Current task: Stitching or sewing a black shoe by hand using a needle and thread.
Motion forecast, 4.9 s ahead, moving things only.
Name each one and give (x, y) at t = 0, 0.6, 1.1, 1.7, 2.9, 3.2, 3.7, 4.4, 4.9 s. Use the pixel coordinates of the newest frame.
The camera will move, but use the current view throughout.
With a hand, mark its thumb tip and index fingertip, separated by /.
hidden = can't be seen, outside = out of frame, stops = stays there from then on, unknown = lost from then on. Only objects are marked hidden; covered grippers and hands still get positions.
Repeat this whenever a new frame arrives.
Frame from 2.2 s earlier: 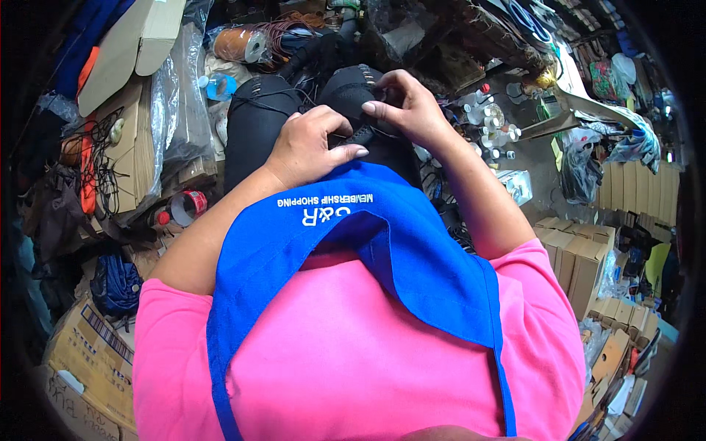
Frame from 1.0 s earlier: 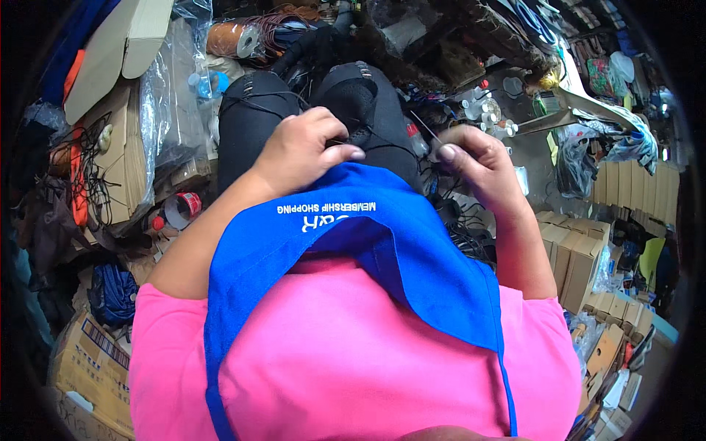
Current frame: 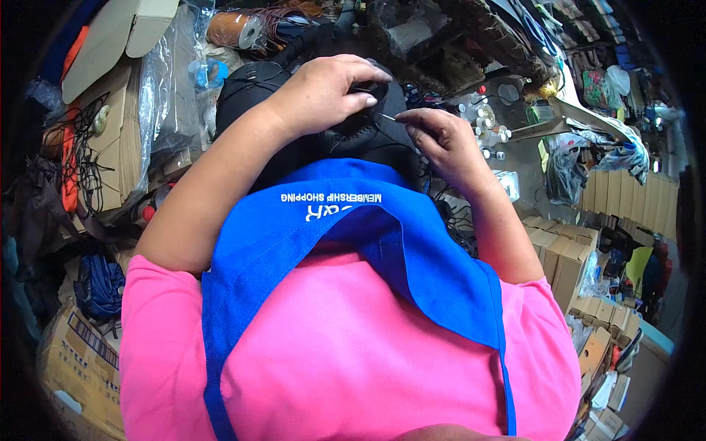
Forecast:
metal sewing needle: (388, 117) (390, 120) (390, 120) (383, 116) (364, 116) stops
metal sewing needle: hidden hidden hidden hidden (345, 132) (356, 117) (354, 123) (364, 123) (370, 123)
left hand: (367, 99)/(383, 79) (369, 106)/(381, 99) (368, 107)/(385, 100) (375, 107)/(385, 101) (324, 136)/(335, 127) (335, 126)/(344, 116) (331, 132)/(341, 122) (339, 120)/(354, 115) (342, 123)/(356, 119)
right hand: (413, 132)/(403, 119) (413, 131)/(402, 120) (414, 131)/(403, 118) (412, 128)/(394, 116) (392, 146)/(379, 127) (398, 142)/(384, 123) (402, 150)/(385, 125) (405, 131)/(386, 120) (403, 132)/(385, 121)

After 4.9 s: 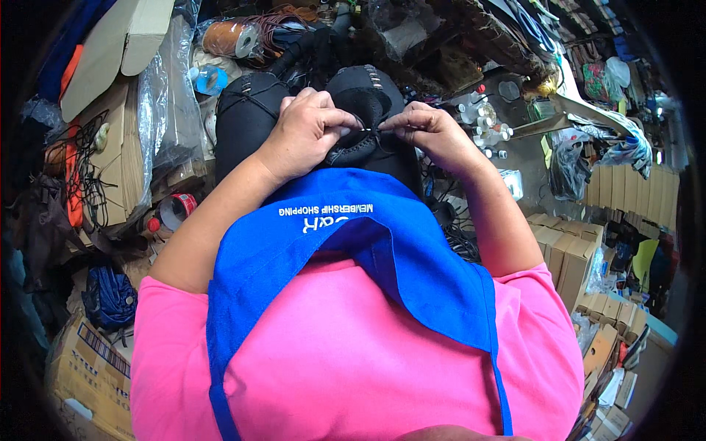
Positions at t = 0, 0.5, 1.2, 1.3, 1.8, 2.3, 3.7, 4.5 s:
black leather shoe: (357, 130) (359, 130) (358, 124) (359, 126) (367, 124) (357, 125) (336, 123) (336, 123)
metal sewing needle: (367, 130) (384, 131) (389, 123) (387, 125) (404, 126) hidden hidden hidden
black thread: (379, 143) (381, 143) (380, 141) (382, 143) (402, 115) hidden (385, 132) (388, 129)
left hand: (339, 132)/(352, 127) (341, 136)/(352, 122) (343, 127)/(343, 122) (342, 125)/(343, 119) (360, 127)/(357, 121) (338, 130)/(345, 123) unknown
right hand: (401, 138)/(382, 127) (393, 141)/(383, 126) (400, 128)/(403, 129) (401, 124)/(401, 126) (430, 104)/(429, 99) (396, 131)/(387, 125) (520, 185)/(525, 176) (412, 136)/(417, 141)

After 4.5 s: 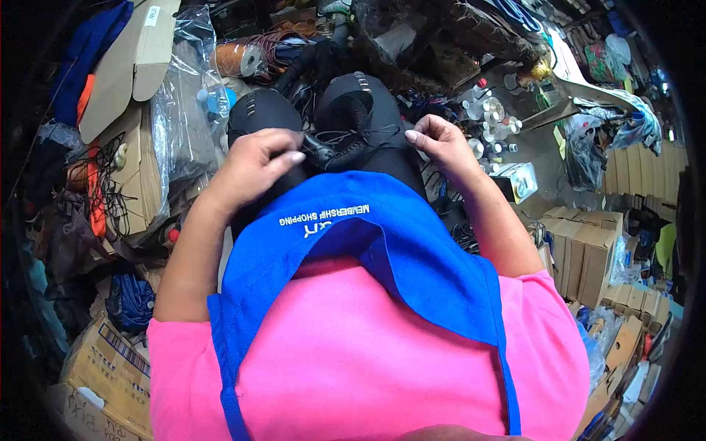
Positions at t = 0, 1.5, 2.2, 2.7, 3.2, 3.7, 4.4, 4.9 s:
black leather shoe: (336, 130) (345, 139) (349, 145) (342, 139) (342, 134) (336, 130) (336, 130) (347, 127)
black thread: (383, 130) (370, 136) (361, 136) (354, 135) (372, 136) (380, 129) (388, 139) (384, 137)
left hand: (292, 155)/(286, 151) (359, 125)/(359, 121) (349, 140)/(366, 129) (349, 124)/(361, 108) (288, 172)/(290, 148) (245, 39)/(256, 65) (324, 152)/(314, 124) (358, 156)/(345, 145)
right hand: (409, 135)/(415, 140) (380, 133)/(376, 126) (391, 144)/(382, 141) (382, 139)/(374, 132) (387, 151)/(393, 134) (447, 98)/(434, 105) (444, 131)/(442, 101) (355, 115)/(375, 111)

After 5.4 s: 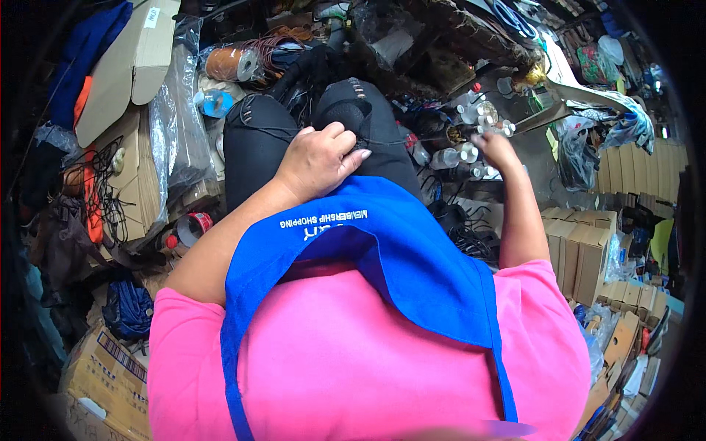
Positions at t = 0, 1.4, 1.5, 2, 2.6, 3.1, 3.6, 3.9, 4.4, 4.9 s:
black leather shoe: (349, 121) (349, 143) (347, 144) (345, 144) (343, 142) (339, 138) (341, 139) (347, 139) stops
metal sewing needle: hidden (367, 135) (367, 135) (368, 135) (375, 133) (367, 134) (349, 131) (356, 137) stops
black thread: (388, 142) (374, 147) stops
left hand: (364, 156)/(344, 151) (355, 122)/(365, 116) (352, 124)/(364, 117) (343, 127)/(365, 118) (353, 133)/(372, 118) (324, 106)/(345, 86) (318, 145)/(322, 138) (328, 143)/(338, 131) stops
right hand: (472, 136)/(476, 140) (395, 146)/(379, 132) (395, 144)/(378, 131) (392, 144)/(376, 132) (389, 138)/(376, 133) (377, 144)/(373, 133) (379, 158)/(363, 140) (389, 144)/(371, 135) (398, 139)/(371, 132) (393, 137)/(372, 132)

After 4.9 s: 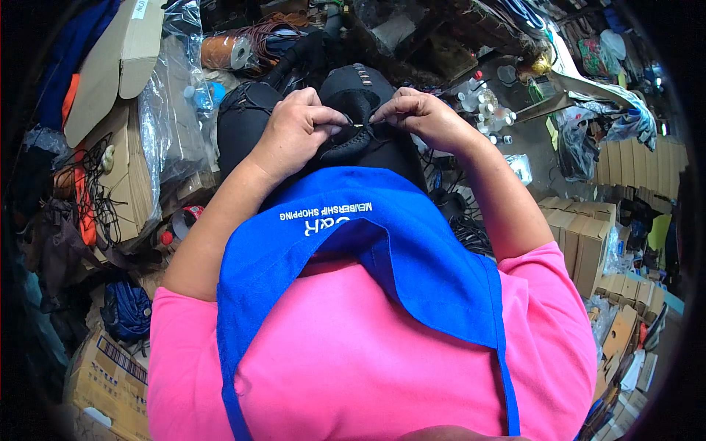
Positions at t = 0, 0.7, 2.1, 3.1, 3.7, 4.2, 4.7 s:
black leather shoe: (351, 127) (352, 127) (348, 125) (348, 117) (328, 120) stops
metal sewing needle: (351, 126) (353, 126) (368, 123) hidden hidden hidden hidden
black thread: (376, 139) (377, 139) (362, 132) (376, 118) (385, 114) (386, 123) (371, 112)
left hand: (331, 129)/(342, 120) (334, 129)/(346, 121) (342, 129)/(336, 126) (337, 124)/(338, 121) (224, 133)/(232, 126) (302, 140)/(295, 145) unknown
right hand: (396, 125)/(374, 121) (391, 129)/(374, 122) (382, 125)/(384, 122) (402, 117)/(402, 110) (458, 118)/(455, 118) (440, 101)/(424, 111) (573, 188)/(576, 185)

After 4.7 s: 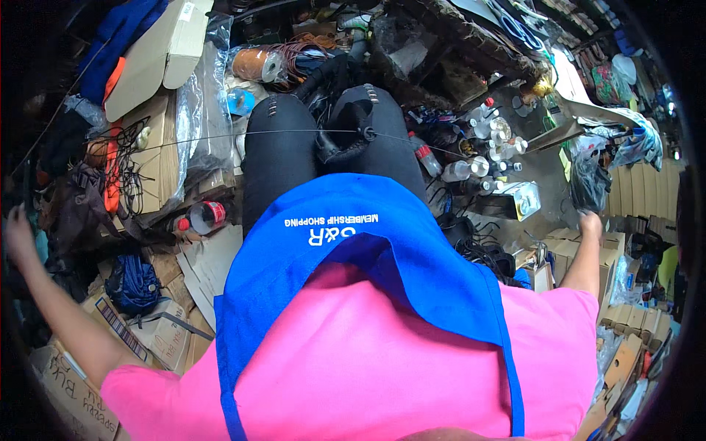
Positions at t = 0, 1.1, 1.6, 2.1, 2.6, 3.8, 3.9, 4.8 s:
black leather shoe: (343, 132) (353, 135) (354, 141) (362, 148) (357, 149) (355, 138) (354, 138) (362, 137)
black thread: (388, 136) (383, 122) (374, 139) (375, 140) (377, 142) (306, 128) (301, 127) (376, 141)
right hand: (579, 216)/(582, 213) (399, 124)/(394, 116) (384, 144)/(383, 137) (395, 152)/(389, 149) (403, 145)/(390, 138) (385, 140)/(402, 151) stops

